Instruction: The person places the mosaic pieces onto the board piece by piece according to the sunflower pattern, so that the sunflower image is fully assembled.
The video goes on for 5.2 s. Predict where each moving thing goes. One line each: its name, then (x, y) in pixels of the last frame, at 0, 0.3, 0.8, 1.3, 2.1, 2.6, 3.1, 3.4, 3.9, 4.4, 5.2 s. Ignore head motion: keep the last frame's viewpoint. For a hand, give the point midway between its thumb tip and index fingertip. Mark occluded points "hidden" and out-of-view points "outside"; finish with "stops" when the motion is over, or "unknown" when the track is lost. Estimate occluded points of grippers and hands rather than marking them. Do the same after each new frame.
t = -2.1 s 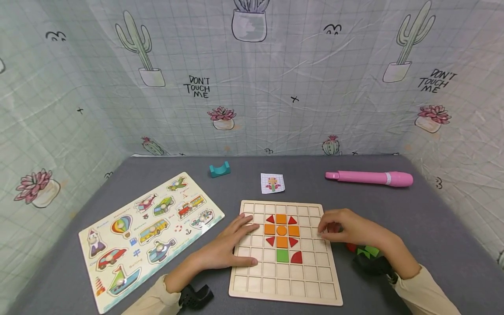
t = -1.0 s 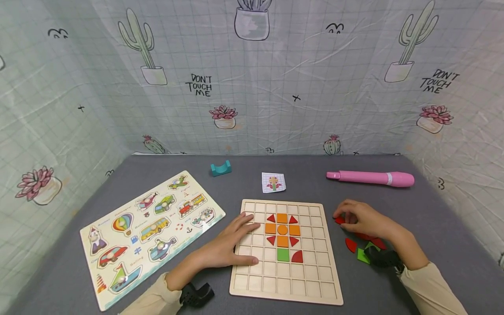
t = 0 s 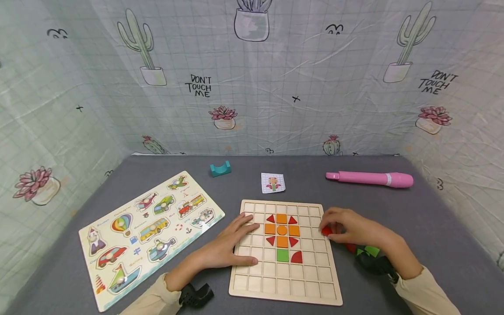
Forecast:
red quarter-circle tile: (326, 231) (318, 239) (313, 253) (311, 256) stops
red quarter-circle tile: (350, 248) hidden hidden hidden hidden hidden (349, 244) (348, 244) (345, 244) (338, 239) (330, 235)
right hand: (323, 237) (315, 247) (310, 262) (307, 264) (309, 259) (326, 249) (341, 246) (341, 245) (343, 245) (337, 242) (328, 239)

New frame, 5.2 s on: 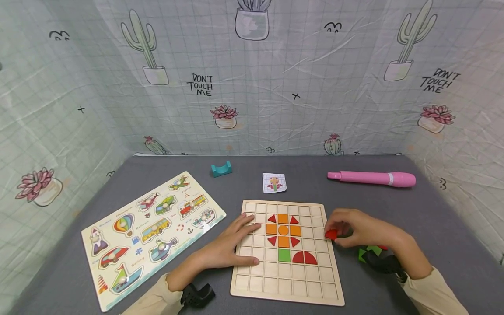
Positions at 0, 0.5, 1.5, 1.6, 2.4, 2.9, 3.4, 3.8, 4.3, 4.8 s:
red quarter-circle tile: (332, 234) (310, 239) (277, 253) (276, 253) (270, 255) stops
right hand: (330, 239) (307, 246) (274, 258) (272, 259) (267, 260) (277, 255) (304, 243) (328, 238) (350, 235) (357, 236)

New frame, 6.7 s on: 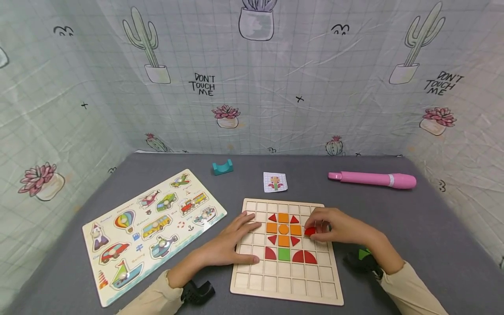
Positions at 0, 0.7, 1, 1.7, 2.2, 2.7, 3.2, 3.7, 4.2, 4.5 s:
red quarter-circle tile: (310, 231) (284, 242) (273, 249) (259, 251) stops
right hand: (307, 236) (280, 249) (270, 254) (258, 256) (256, 258) (265, 255) (290, 252) (316, 251) (348, 249) (359, 255)

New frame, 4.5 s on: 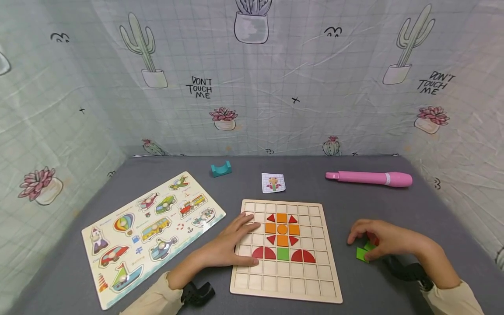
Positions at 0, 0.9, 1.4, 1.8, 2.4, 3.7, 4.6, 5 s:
green square tile: (361, 255) (361, 254) (349, 253) (341, 249) stops
green square tile: (369, 247) (369, 248) (359, 248) (352, 244) (342, 238) (288, 267) (283, 267) (284, 268)
right hand: (356, 253) (362, 254) (351, 253) (344, 248) (337, 242) (284, 276) (285, 268) (305, 256)

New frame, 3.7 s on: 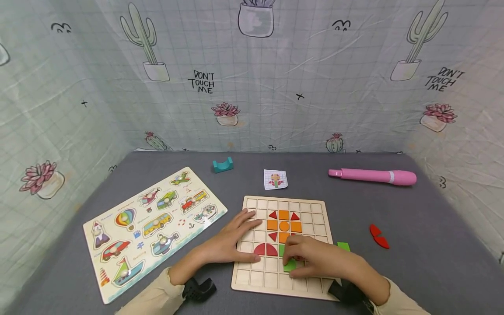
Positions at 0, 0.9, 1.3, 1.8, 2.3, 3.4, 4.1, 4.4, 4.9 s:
red quarter-circle tile: (375, 231) (375, 231) (375, 231) hidden hidden (365, 228) (353, 227) (343, 230) (323, 240)
right hand: (286, 274) (286, 266) (307, 254) (333, 238) (356, 229) (364, 231) (352, 229) (341, 234) (321, 245)

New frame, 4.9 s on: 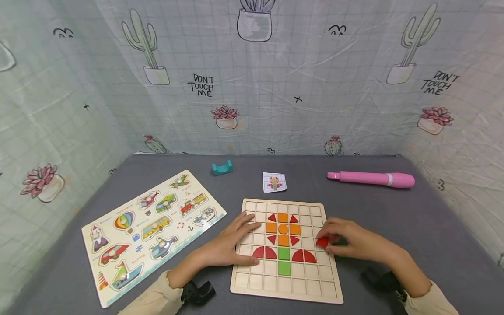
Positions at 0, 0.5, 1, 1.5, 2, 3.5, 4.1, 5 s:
red quarter-circle tile: (322, 242) (300, 257) (281, 267) (272, 269) stops
right hand: (320, 248) (297, 262) (280, 272) (271, 275) (269, 274) (318, 254) (302, 261) (270, 271)

